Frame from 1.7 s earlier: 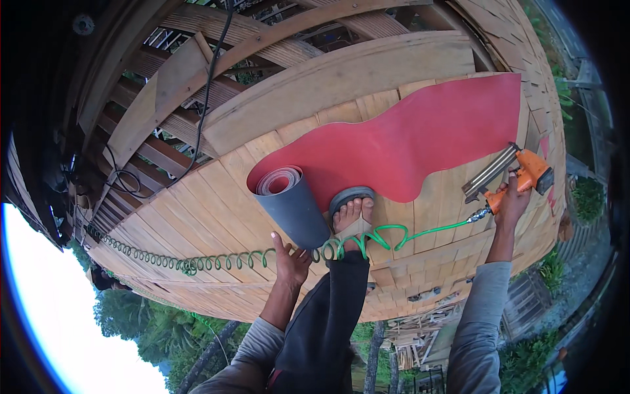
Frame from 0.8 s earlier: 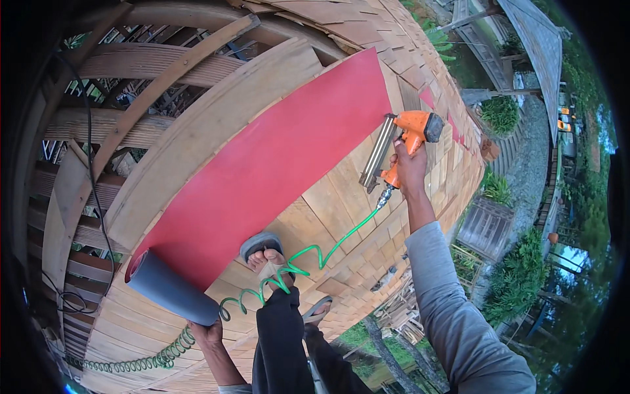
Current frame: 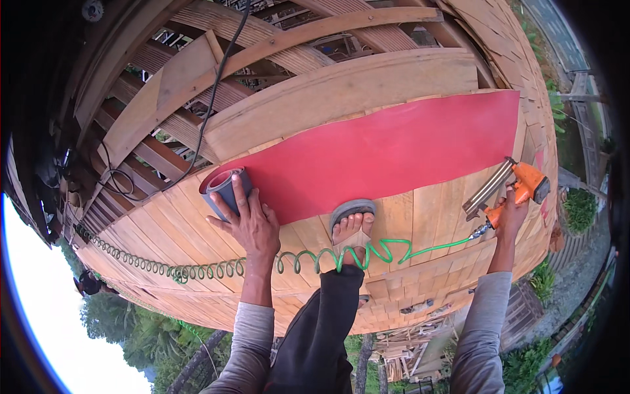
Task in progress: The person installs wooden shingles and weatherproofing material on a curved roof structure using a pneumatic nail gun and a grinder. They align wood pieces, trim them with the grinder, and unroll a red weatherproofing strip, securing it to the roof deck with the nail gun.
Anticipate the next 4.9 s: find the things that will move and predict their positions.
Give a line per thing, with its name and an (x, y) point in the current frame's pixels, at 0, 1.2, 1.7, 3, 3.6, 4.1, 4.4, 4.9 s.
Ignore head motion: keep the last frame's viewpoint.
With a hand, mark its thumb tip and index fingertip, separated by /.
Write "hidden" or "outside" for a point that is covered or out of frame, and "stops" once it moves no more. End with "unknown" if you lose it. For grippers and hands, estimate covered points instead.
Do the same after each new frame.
orange pneumatic nail gun: (517, 187) (512, 185) (469, 152) (459, 151) (487, 144) (412, 171) (392, 159) (400, 151)
red and grey weatherproofing roll: (228, 194) (233, 224) (233, 225) (230, 229) (232, 227) (234, 224) stops
green coiled air hose: (231, 268) (262, 273) (261, 285) (246, 287) (249, 281) (239, 291) stops
left hand: (263, 207)/(254, 189) (231, 186)/(213, 167) (228, 188)/(213, 163) (222, 190)/(212, 164) (227, 190)/(215, 163) (231, 186)/(219, 160) stops
right hand: (510, 185)/(516, 182) (506, 180)/(514, 177) (455, 156)/(463, 148) (445, 153)/(454, 146) (474, 142)/(484, 135) (398, 181)/(405, 168) (377, 169)/(383, 158) (383, 163)/(394, 151)

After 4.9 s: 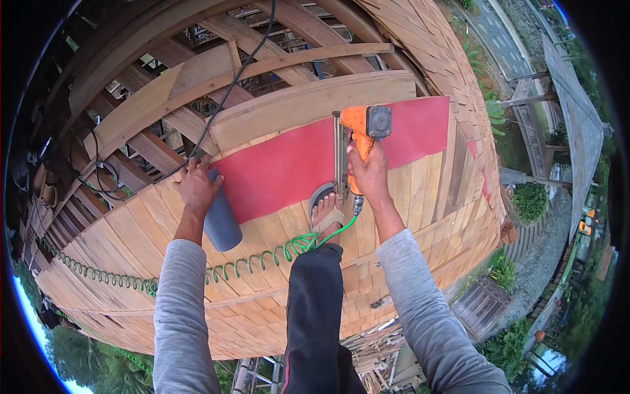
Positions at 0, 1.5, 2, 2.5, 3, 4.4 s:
orange pneumatic nail gun: (361, 139) (283, 217) (229, 253) (192, 246) (193, 239) (211, 302)
red and grey weatherproofing roll: (219, 215) (217, 210) (183, 225) (148, 241) (120, 256) (109, 252)
green coiled air hose: (231, 269) (211, 293) (141, 310) (136, 308) (148, 309) (131, 309)
left hand: (219, 180)/(208, 156) (223, 173)/(213, 149) (164, 238)/(154, 232) (143, 278)/(163, 270) (141, 271)/(126, 258) (107, 240)/(102, 237)
right hand: (350, 148)/(357, 140) (279, 228)/(285, 217) (223, 261)/(227, 251) (191, 257)/(195, 242) (196, 255)/(199, 239) (206, 307)/(211, 300)

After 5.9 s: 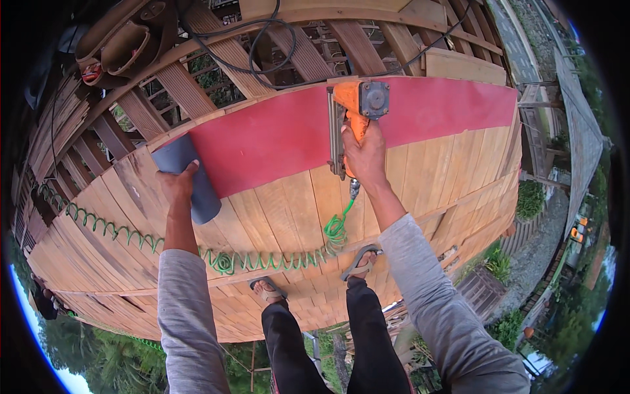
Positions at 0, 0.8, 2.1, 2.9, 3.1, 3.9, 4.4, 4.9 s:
orange pneumatic nail gun: (355, 115) (392, 119) (267, 146) (252, 133) (286, 172) (379, 174) (273, 208) (196, 234)
red and grey weatherproofing roll: (189, 179) (187, 179) (188, 176) (192, 175) (188, 175) (194, 178) (202, 174) (155, 201)
green coiled air hose: (225, 262) (228, 261) (209, 274) (209, 280) (208, 276) (215, 272) (146, 245) (143, 241)
left hand: (196, 161)/(169, 168) (192, 161)/(164, 170) (200, 158)/(168, 169) (199, 161)/(168, 164) (195, 163)/(165, 165) (201, 165)/(171, 168) (194, 168)/(171, 163) (135, 250)/(142, 244)
right hand: (346, 126)/(351, 118) (377, 133)/(381, 125) (260, 161)/(270, 152) (258, 162)/(266, 138) (287, 193)/(295, 174) (367, 180)/(377, 171) (264, 220)/(269, 204) (189, 242)/(194, 231)

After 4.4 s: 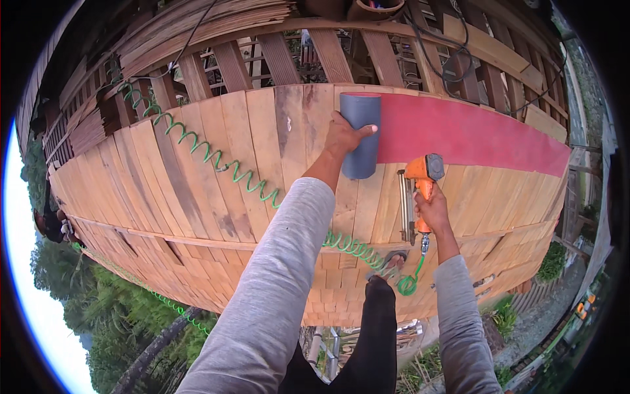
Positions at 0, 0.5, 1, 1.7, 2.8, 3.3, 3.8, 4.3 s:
orange pneumatic nail gun: (422, 183) (352, 187) (281, 182) (298, 171) (313, 169) (298, 158) (305, 163) (235, 220)
red and grey weatherproofing roll: (360, 136) (301, 145) (229, 153) (185, 167) (178, 168) (140, 163) (142, 174) (134, 163)
green coiled air hose: (261, 189) (238, 188) (254, 172) (241, 204) (207, 204) (198, 213) (200, 210) (173, 209)
left hand: (364, 128)/(327, 116) (225, 196)/(234, 191) (250, 174)/(237, 147) (196, 158)/(166, 158) (153, 183)/(169, 176) (153, 164)/(131, 174) (140, 160)/(128, 156) (132, 150)/(126, 145)
right hand: (413, 191)/(418, 179) (338, 193)/(346, 184) (270, 197)/(277, 181) (296, 192)/(305, 172) (299, 181)/(313, 170) (298, 176)/(310, 161) (297, 178)/(311, 164) (226, 225)/(237, 218)

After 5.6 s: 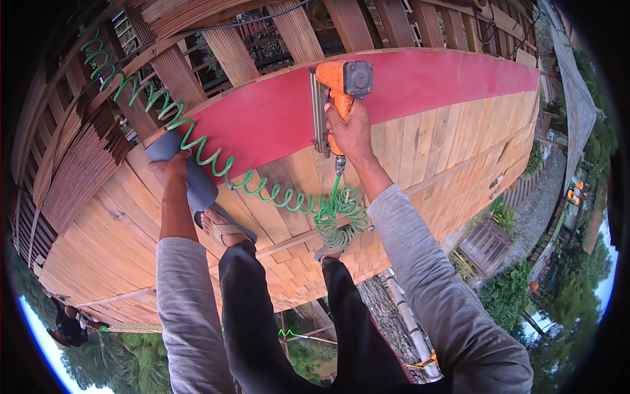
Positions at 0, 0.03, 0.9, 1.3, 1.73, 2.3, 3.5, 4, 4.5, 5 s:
orange pneumatic nail gun: (340, 96) (341, 97) (388, 86) (402, 85) (440, 82) (441, 74) (381, 89) (380, 70) (351, 167) (303, 220)
green coiled air hose: (285, 199) (287, 199) (295, 195) (308, 195) (294, 195) (298, 192) (298, 192) (296, 194) (267, 189) (264, 190)
left hand: (187, 150)/(162, 160) (189, 149)/(164, 159) (187, 149)/(159, 159) (186, 150)/(158, 160) (183, 150)/(154, 162) (181, 151)/(152, 162) (186, 152)/(152, 165) (191, 147)/(155, 162) (197, 141)/(157, 156) (194, 141)/(154, 158)
right hand: (327, 104)/(330, 96) (329, 104)/(332, 96) (375, 91)/(379, 86) (388, 87)/(393, 84) (431, 78)/(436, 77) (432, 74)/(436, 71) (375, 95)/(379, 90) (362, 83)/(369, 75) (341, 186)/(345, 177) (302, 237)/(307, 225)

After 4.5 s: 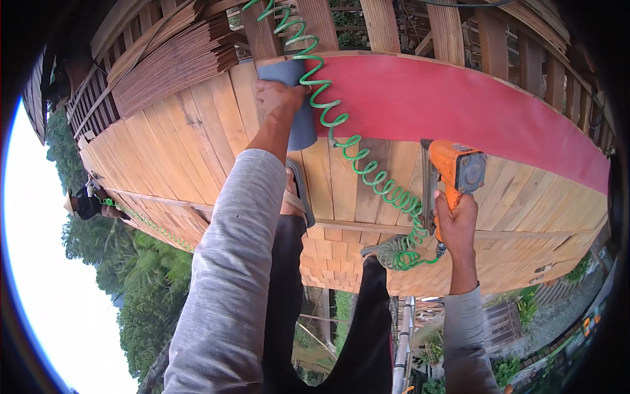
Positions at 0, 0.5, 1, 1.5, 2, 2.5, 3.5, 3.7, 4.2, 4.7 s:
orange pneumatic nail gun: (452, 180) (382, 210) (315, 159) (248, 134) (255, 122) (260, 119) (272, 115) (252, 116) (246, 113) (261, 115)
red and grey weatherproofing roll: (289, 103) (285, 104) (243, 110) (206, 126) (181, 126) (190, 128) (195, 131) (174, 142) (132, 154) (125, 179)
green coiled air hose: (364, 163) (358, 163) (292, 106) (276, 141) (290, 120) (299, 125) (297, 111) (277, 124) (281, 130) (277, 125)
left hand: (309, 87)/(260, 85) (306, 86)/(257, 85) (213, 125)/(199, 122) (173, 170)/(196, 170) (189, 139)/(160, 133) (187, 139)/(164, 132) (174, 146)/(167, 133) (166, 173)/(180, 181) (135, 156)/(134, 161) (135, 168)/(129, 173)
right hand: (436, 193)/(442, 187) (373, 225)/(382, 216) (310, 173)/(323, 165) (251, 150)/(251, 132) (258, 141)/(261, 121) (256, 140)/(261, 118) (269, 133)/(275, 112) (251, 134)/(259, 116) (249, 133)/(257, 115) (264, 138)/(266, 115)

